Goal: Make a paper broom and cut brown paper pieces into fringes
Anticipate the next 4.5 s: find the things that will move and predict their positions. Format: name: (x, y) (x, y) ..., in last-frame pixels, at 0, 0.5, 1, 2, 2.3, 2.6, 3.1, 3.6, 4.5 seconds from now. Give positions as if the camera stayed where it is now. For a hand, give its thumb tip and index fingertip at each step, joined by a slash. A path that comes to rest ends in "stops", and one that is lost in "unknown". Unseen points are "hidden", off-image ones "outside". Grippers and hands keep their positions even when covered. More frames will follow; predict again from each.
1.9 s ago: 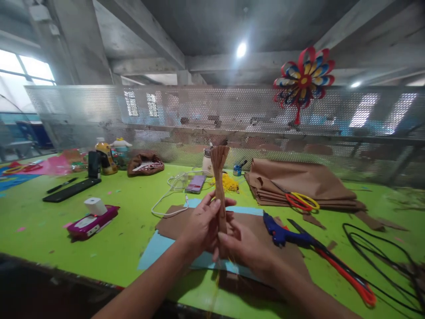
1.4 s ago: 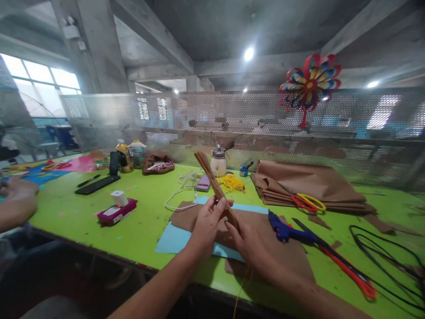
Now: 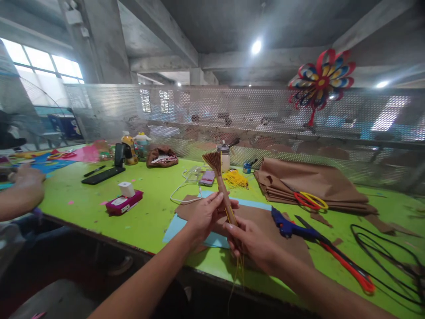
brown paper broom: (225, 197) (226, 191) (222, 204) (208, 206) (205, 206) (204, 211) (203, 210) (200, 214) (200, 214)
left hand: (222, 196)/(229, 197) (230, 187)/(232, 187) (220, 190)/(224, 190) (217, 211)/(217, 210) (210, 209)/(211, 208) (210, 212)/(211, 203) (208, 210)/(205, 199) (252, 215)/(248, 220) (248, 211)/(245, 219)
right hand: (229, 224)/(226, 230) (231, 215)/(229, 215) (235, 232)/(228, 227) (239, 263)/(231, 259) (247, 251)/(239, 241) (252, 250)/(244, 245) (271, 226)/(270, 233) (265, 231)/(259, 230) (326, 183)/(322, 189)

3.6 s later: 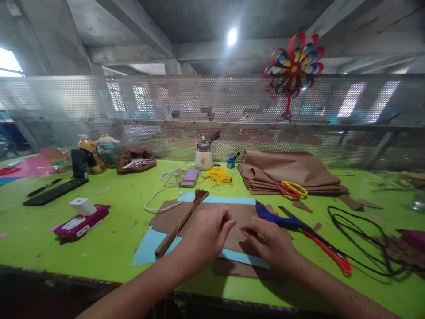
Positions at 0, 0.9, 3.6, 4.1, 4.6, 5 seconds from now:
brown paper broom: (181, 223) (181, 223) (181, 223) (181, 223) (181, 223) (192, 221)
right hand: (249, 235)/(242, 235) (305, 175)/(301, 180) unknown

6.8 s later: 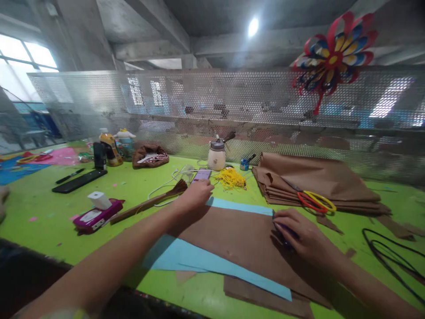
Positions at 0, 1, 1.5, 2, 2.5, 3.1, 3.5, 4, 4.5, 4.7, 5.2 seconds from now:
blue glue gun: (284, 232) (284, 232) (284, 232) (284, 232) (284, 232) (284, 232) (284, 232) (284, 232) (329, 220) (363, 235) (365, 241)
large red-handled scissors: (349, 265) (349, 265) (349, 265) (349, 265) (349, 265) (346, 264) (343, 238) (352, 244) (361, 250) (364, 252) (364, 252)
flat brown paper strip: (236, 241) (236, 241) (236, 241) (236, 241) (236, 241) (236, 241) (236, 241) (225, 224) (224, 222) (222, 220) (220, 225)
purple phone: (202, 176) (199, 172) (197, 170) (194, 168) stops
left hand: (210, 194)/(210, 194) (208, 178)/(208, 180) (203, 176)/(206, 175) (202, 171)/(205, 169) (183, 165)/(185, 166) (238, 253)/(243, 234) (236, 253)/(241, 227) (235, 250)/(238, 227) (221, 233)/(237, 228) (220, 230)/(235, 224) (220, 235)/(236, 234)
right hand: (282, 228)/(274, 225) (286, 244)/(278, 236) (287, 245)/(277, 234) (287, 245)/(277, 234) (318, 239)/(306, 230) (357, 270)/(335, 244) (369, 258)/(347, 238) (327, 247)/(313, 224) (348, 234)/(334, 219) (386, 249)/(373, 232) (338, 208)/(331, 201)

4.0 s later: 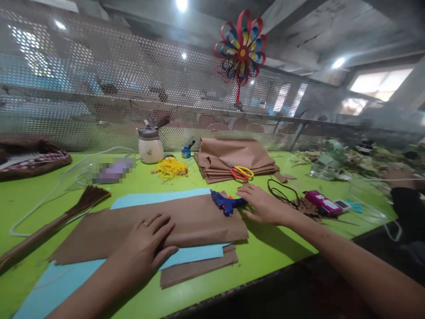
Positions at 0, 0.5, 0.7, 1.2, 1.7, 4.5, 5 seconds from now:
blue glue gun: (226, 204) (248, 189) (266, 192) (270, 196) stops
red and yellow scissors: (239, 173) (239, 173) (239, 173) (239, 173) (233, 168) hidden (301, 274)
stack of folded brown paper: (234, 159) (234, 159) (234, 159) (234, 159) (234, 159) (210, 199) (187, 242)
flat brown paper strip: (159, 226) (157, 225) (154, 223) (152, 230) (150, 231) (150, 231) hidden
left hand: (171, 249)/(175, 224) (153, 239)/(174, 225) (151, 237)/(171, 221) (152, 242)/(172, 232) (158, 252)/(171, 236) (105, 234)/(128, 219) (94, 238)/(104, 234)
right hand: (246, 210)/(237, 196) (257, 195)/(250, 187) (275, 197)/(270, 189) (252, 179)/(249, 175) (232, 166)/(231, 162) (212, 208)/(195, 190) (181, 300)/(154, 284)

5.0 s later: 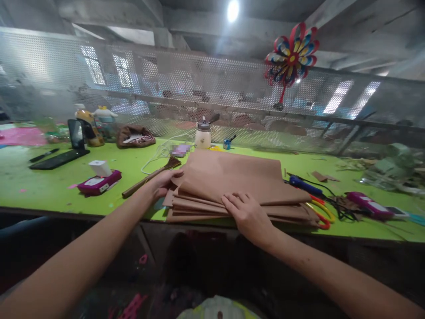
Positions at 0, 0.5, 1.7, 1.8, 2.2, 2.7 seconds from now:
stack of folded brown paper: (236, 186) (223, 187) (224, 183) (222, 183) (224, 183) (224, 186)
left hand: (185, 172)/(188, 173) (180, 174)/(182, 171) (177, 173)/(178, 169) (177, 172)/(178, 169) (176, 172)/(179, 171) (175, 168)/(180, 172)
right hand: (233, 210)/(219, 199) (231, 206)/(228, 194) (243, 211)/(235, 208) (243, 213)/(236, 208) (236, 208)/(231, 207) (235, 203)/(229, 202)

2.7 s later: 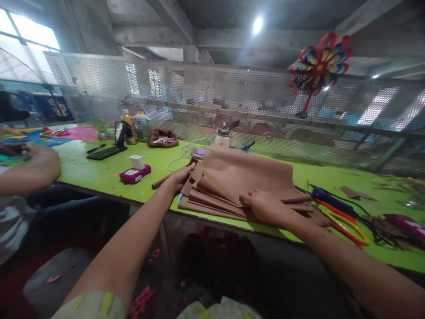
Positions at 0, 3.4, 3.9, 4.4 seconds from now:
stack of folded brown paper: (242, 187) (219, 288) (223, 274) (196, 268)
left hand: (197, 167)/(201, 171) (164, 300)/(170, 273) (173, 263)/(176, 257) (187, 245)/(192, 237)

